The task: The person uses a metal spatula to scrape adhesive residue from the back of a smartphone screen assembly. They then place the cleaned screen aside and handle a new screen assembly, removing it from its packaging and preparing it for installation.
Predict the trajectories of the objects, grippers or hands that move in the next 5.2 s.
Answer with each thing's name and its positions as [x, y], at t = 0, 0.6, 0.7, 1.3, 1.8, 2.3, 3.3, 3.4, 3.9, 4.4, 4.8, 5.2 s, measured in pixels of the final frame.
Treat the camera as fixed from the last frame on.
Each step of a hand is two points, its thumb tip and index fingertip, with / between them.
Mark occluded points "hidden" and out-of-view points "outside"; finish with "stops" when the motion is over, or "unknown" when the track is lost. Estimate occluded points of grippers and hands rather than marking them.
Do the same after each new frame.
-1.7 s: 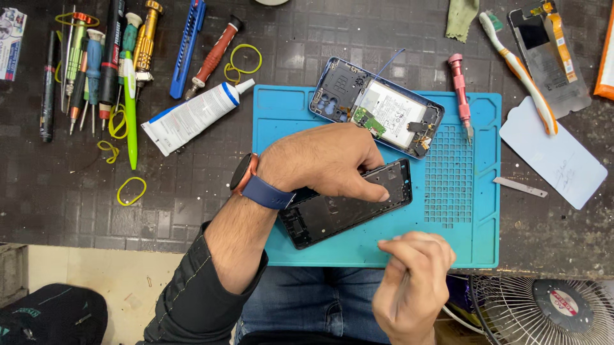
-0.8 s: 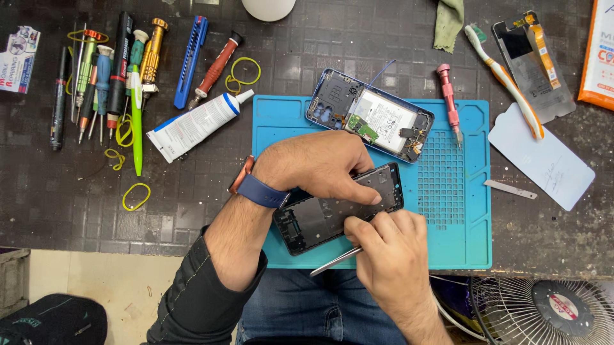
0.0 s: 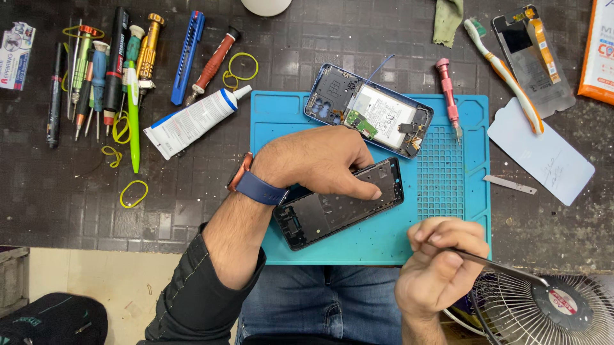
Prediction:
metal tweezers-style scraper: [489, 264] [485, 251] [484, 252] [462, 251] [450, 252] [424, 285] [403, 269] [403, 270] [402, 280] [409, 288] [403, 226] [400, 284]
left hand: [373, 197]/[343, 191] [369, 193]/[348, 189] [367, 192]/[347, 180] [352, 155]/[321, 178] [338, 164]/[315, 173] stops
right hand: [455, 255]/[439, 238] [460, 243]/[443, 228] [461, 244]/[444, 229] [433, 235]/[451, 224] [420, 232]/[437, 226] [392, 264]/[413, 261] [372, 247]/[393, 245] [374, 248]/[394, 247] [374, 255]/[389, 256] [382, 265]/[395, 264] [376, 217]/[386, 213] [377, 259]/[386, 262]

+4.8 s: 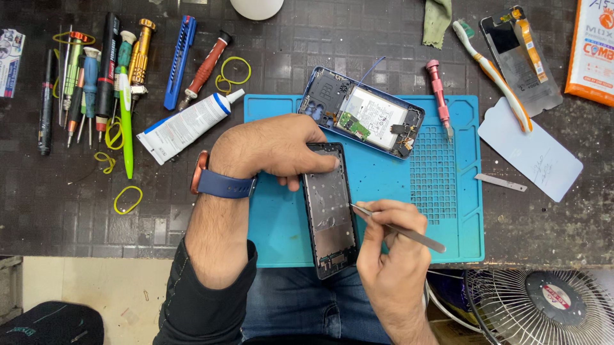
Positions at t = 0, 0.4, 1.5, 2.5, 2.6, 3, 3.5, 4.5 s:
metal tweezers-style scraper: [398, 228] [397, 287] [394, 191] [392, 180] [405, 185] [412, 199] [406, 206] [391, 226]
right hand: [371, 220]/[382, 216] [374, 262]/[382, 265] [370, 191]/[376, 188] [373, 189]/[372, 182] [381, 194]/[382, 186] [379, 200]/[389, 189] [374, 201]/[382, 193] [365, 205]/[371, 206]

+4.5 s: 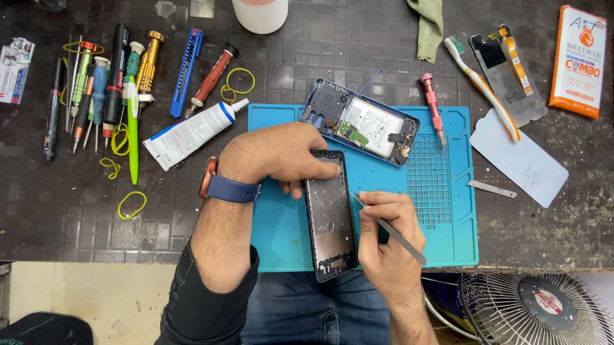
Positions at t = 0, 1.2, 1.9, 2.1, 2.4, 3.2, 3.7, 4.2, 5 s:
black phone screen frame: [330, 216] [349, 203] [345, 207] [349, 207] [347, 207] [334, 223] stops
metal tweezers-style scraper: [390, 229] [229, 201] [380, 176] [451, 174] [447, 189] [419, 204] [408, 206] stops
left hand: [333, 174]/[311, 183] [371, 156]/[339, 154] [371, 158]/[342, 152] [374, 160]/[340, 154] [371, 158]/[341, 153] [352, 167]/[315, 182] [356, 166]/[320, 182] [352, 165]/[314, 184] [353, 166]/[315, 185]
right hand: [364, 209]/[370, 210] [231, 223]/[253, 161] [368, 194]/[368, 187] [434, 187]/[414, 189] [438, 192]/[420, 183] [392, 197]/[398, 192] [384, 198]/[392, 194] [381, 200]/[386, 196] [380, 203]/[385, 197]

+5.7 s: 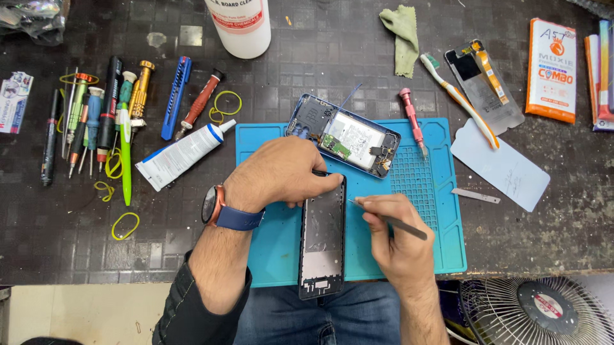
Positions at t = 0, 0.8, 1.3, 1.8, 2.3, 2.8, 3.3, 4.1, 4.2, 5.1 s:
black phone screen frame: [322, 235] [322, 236] [321, 236] [323, 237] [323, 236] [322, 237] [322, 237] [322, 237] [322, 237] [313, 256]
metal tweezers-style scraper: [389, 219] [390, 217] [389, 219] [385, 222] [389, 218] [388, 217] [397, 210] [418, 207] [426, 207] [354, 211]
left hand: [337, 180]/[304, 200] [337, 180]/[303, 200] [339, 181]/[305, 198] [338, 181]/[304, 198] [338, 182]/[306, 199] [340, 181]/[306, 199] [340, 180]/[307, 197] [339, 182]/[304, 191] [338, 180]/[306, 195] [341, 211]/[307, 214]
right hand: [367, 210]/[371, 205] [368, 211]/[369, 209] [364, 208]/[364, 205] [366, 207]/[364, 205] [365, 212]/[365, 212] [362, 211]/[363, 211] [367, 207]/[375, 204] [401, 208]/[391, 206] [408, 202]/[397, 204] [351, 206]/[357, 199]

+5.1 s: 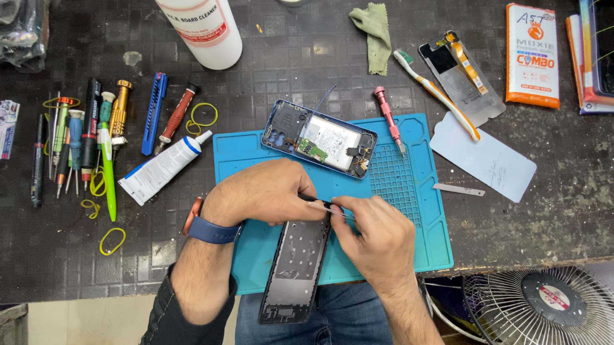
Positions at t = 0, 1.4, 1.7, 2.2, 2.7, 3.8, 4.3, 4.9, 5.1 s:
black phone screen frame: [297, 261] [301, 257] [303, 257] [303, 259] [301, 259] [322, 225] [330, 183] [393, 187] [422, 186]
metal tweezers-style scraper: [336, 213] [346, 202] [335, 206] [326, 209] [324, 208] [375, 197] [395, 188] [468, 186] [485, 191]
left hand: [323, 214]/[291, 219] [321, 212]/[296, 218] [321, 212]/[297, 218] [326, 217]/[302, 215] [327, 216]/[301, 216] [313, 177]/[289, 196] [298, 141]/[295, 166] [318, 151]/[305, 176] [318, 176]/[310, 170]
right hand: [333, 207]/[338, 201] [344, 205]/[353, 202] [337, 209]/[342, 202] [330, 214]/[334, 202] [333, 212]/[338, 201] [370, 203]/[368, 213] [388, 199]/[377, 195] [460, 202]/[431, 185] [475, 206]/[450, 181]

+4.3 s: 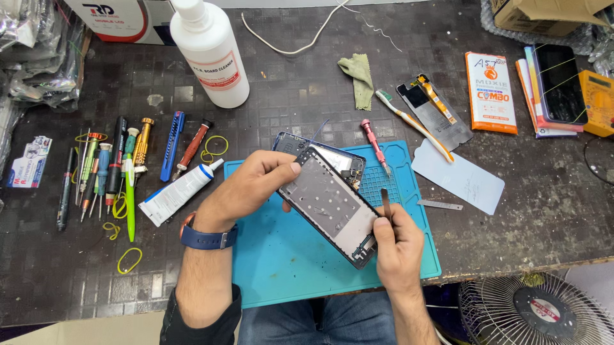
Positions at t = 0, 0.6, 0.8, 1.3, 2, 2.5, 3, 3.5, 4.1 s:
black phone screen frame: [329, 207] [380, 198] [402, 194] [408, 192] [405, 217] [454, 278] outside [591, 186] [591, 186]
metal tweezers-style scraper: [387, 209] [449, 202] [465, 206] [470, 203] [462, 221] [516, 267] hidden hidden hidden
opened blue phone body with battery: [321, 158] [321, 158] [317, 164] [322, 139] [327, 126] stops
left hand: [300, 167]/[299, 190] [318, 176]/[307, 199] [319, 199]/[311, 196] [322, 198]/[328, 188] [340, 194]/[341, 170] [346, 192]/[348, 184] [345, 184]/[346, 184] [339, 175]/[338, 178] [337, 173]/[337, 176]
right hand: [382, 218]/[372, 217] [444, 217]/[417, 204] [458, 221]/[434, 200] [463, 219]/[436, 201] [453, 243]/[428, 228] [522, 290]/[489, 275] outside outside/[611, 226] [542, 169]/[591, 167]

